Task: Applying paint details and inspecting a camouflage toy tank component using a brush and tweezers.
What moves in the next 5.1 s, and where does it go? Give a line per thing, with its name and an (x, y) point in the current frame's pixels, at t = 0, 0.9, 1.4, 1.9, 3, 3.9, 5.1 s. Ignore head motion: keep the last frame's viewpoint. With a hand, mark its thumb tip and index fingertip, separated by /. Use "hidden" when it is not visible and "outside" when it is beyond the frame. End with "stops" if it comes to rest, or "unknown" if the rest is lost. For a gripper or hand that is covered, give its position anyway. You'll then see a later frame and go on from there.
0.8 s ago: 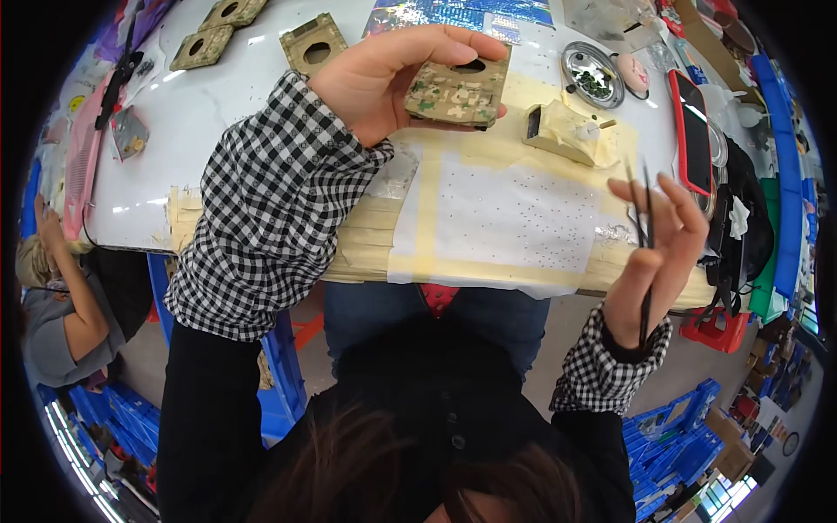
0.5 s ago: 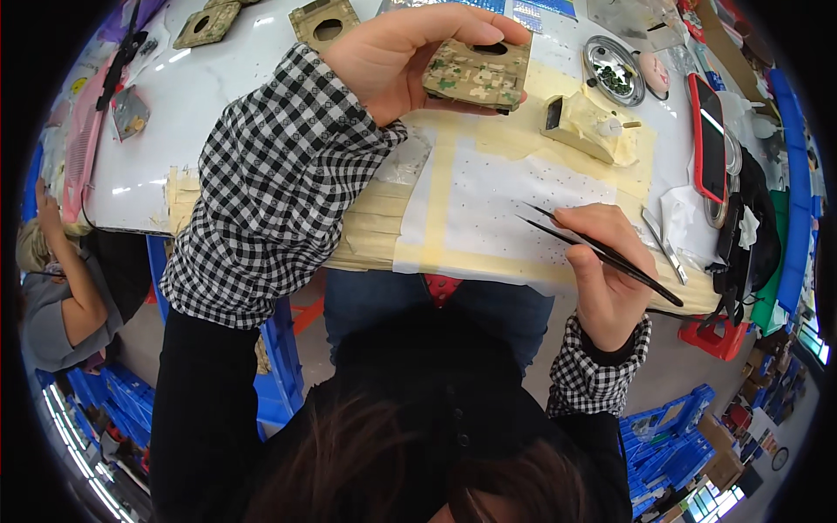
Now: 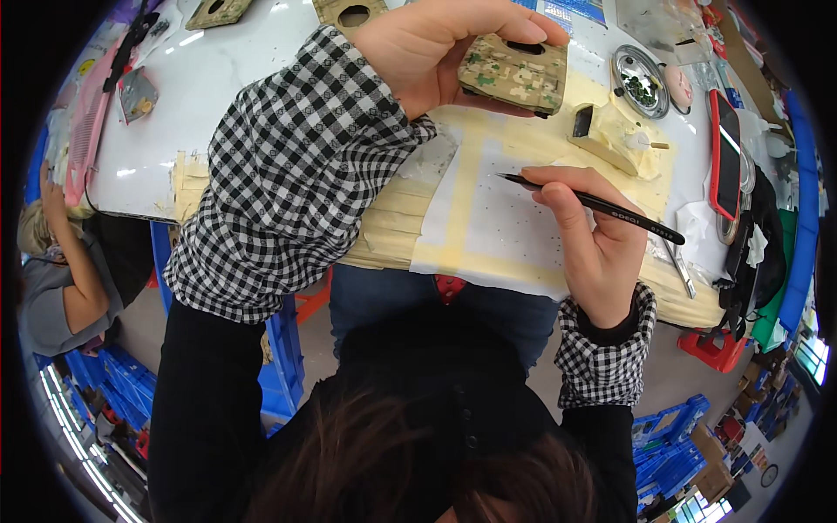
camouflage toy tank hull: (514, 72) (516, 72) (516, 72) (516, 73) (518, 75) (521, 99) (518, 98)
black tweezers: (595, 205) (586, 199) (588, 200) (588, 200) (647, 215) (681, 146) (678, 145)
right hand: (543, 191)/(538, 179) (536, 185)/(530, 176) (536, 186)/(530, 177) (536, 188)/(530, 179) (635, 199)/(602, 178) (665, 121)/(609, 112) (653, 122)/(607, 104)

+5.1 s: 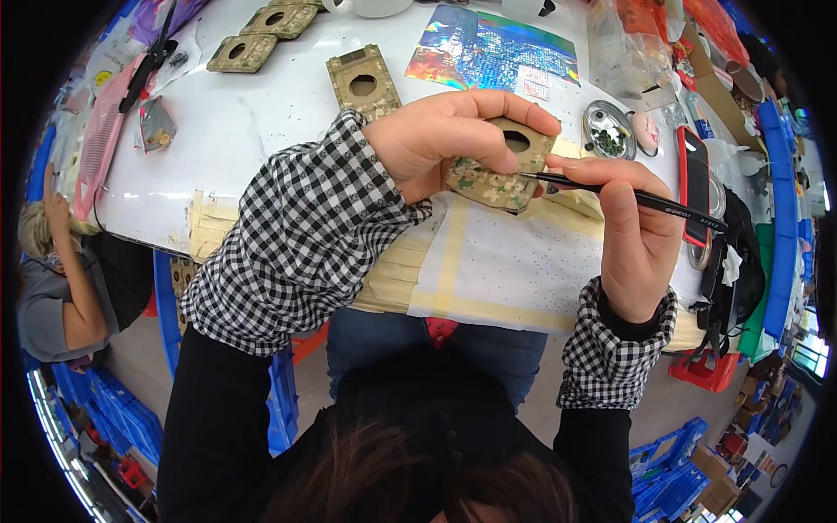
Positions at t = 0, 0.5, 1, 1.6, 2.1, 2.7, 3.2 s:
black tweezers: (628, 196) (630, 195) (683, 198) (687, 202) (689, 196) (697, 202) (696, 201)
left hand: (515, 163)/(552, 129) (515, 164)/(553, 129) (516, 167)/(553, 130) (521, 167)/(557, 134) (515, 144)/(551, 129) (519, 156)/(555, 131) (522, 137)/(558, 130)
right hand: (605, 180)/(569, 168) (621, 181)/(580, 165) (703, 200)/(657, 156) (707, 196)/(662, 158) (708, 192)/(665, 155) (712, 192)/(674, 156) (710, 190)/(675, 156)

